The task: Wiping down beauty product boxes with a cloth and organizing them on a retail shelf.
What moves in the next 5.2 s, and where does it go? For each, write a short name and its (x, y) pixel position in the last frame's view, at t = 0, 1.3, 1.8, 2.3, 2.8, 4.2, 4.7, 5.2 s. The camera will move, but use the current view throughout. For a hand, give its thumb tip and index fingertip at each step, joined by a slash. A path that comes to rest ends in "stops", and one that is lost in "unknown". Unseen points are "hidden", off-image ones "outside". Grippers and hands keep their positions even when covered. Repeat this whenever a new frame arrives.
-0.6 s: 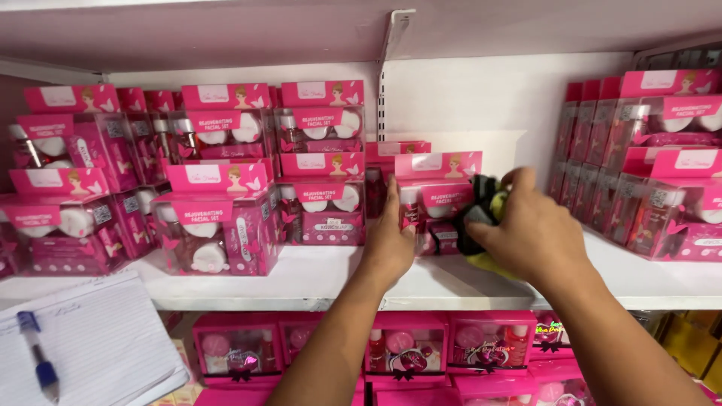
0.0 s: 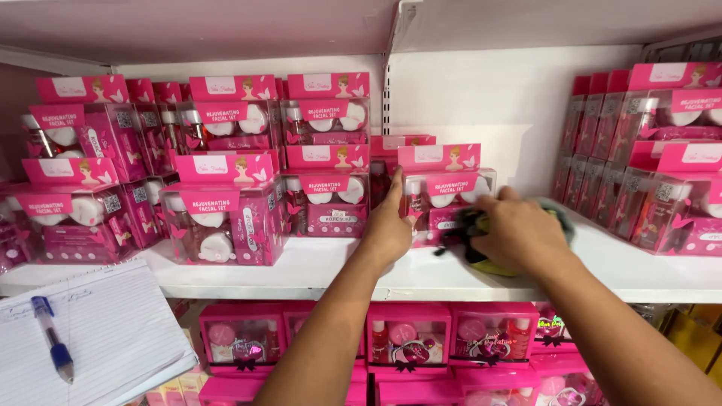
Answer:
pink facial set box: (442, 196) (452, 184) (466, 200) (449, 197) (447, 196) (443, 201) (479, 181) (552, 133)
yellow and grey cloth: (502, 237) (484, 217) (516, 226) (528, 191) (485, 215) (550, 214) stops
left hand: (413, 219)/(396, 166) (429, 191)/(444, 204) (426, 213)/(398, 191) (426, 210)/(401, 189) (417, 207)/(409, 189) (469, 218)/(415, 195) (452, 204)/(417, 177) (523, 170)/(499, 162)
right hand: (477, 242)/(479, 204) (439, 221)/(495, 151) (499, 210)/(502, 169) (530, 182)/(542, 149) (444, 240)/(437, 172) (470, 207)/(492, 179) (505, 182)/(510, 159) (614, 123)/(608, 101)

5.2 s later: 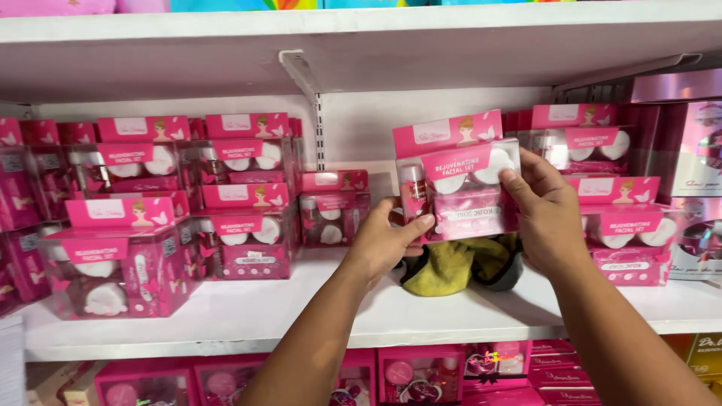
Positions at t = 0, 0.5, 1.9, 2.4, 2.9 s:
pink facial set box: (457, 180) (499, 159) (574, 147) (600, 146) (603, 146)
left hand: (431, 217)/(417, 207) (484, 196)/(452, 187) (538, 175)/(514, 175) (564, 172)/(544, 173) (577, 165)/(549, 175)
right hand: (506, 172)/(503, 151) (508, 224)/(537, 175) (566, 209)/(584, 170) (556, 207)/(579, 169) (559, 202)/(583, 169)

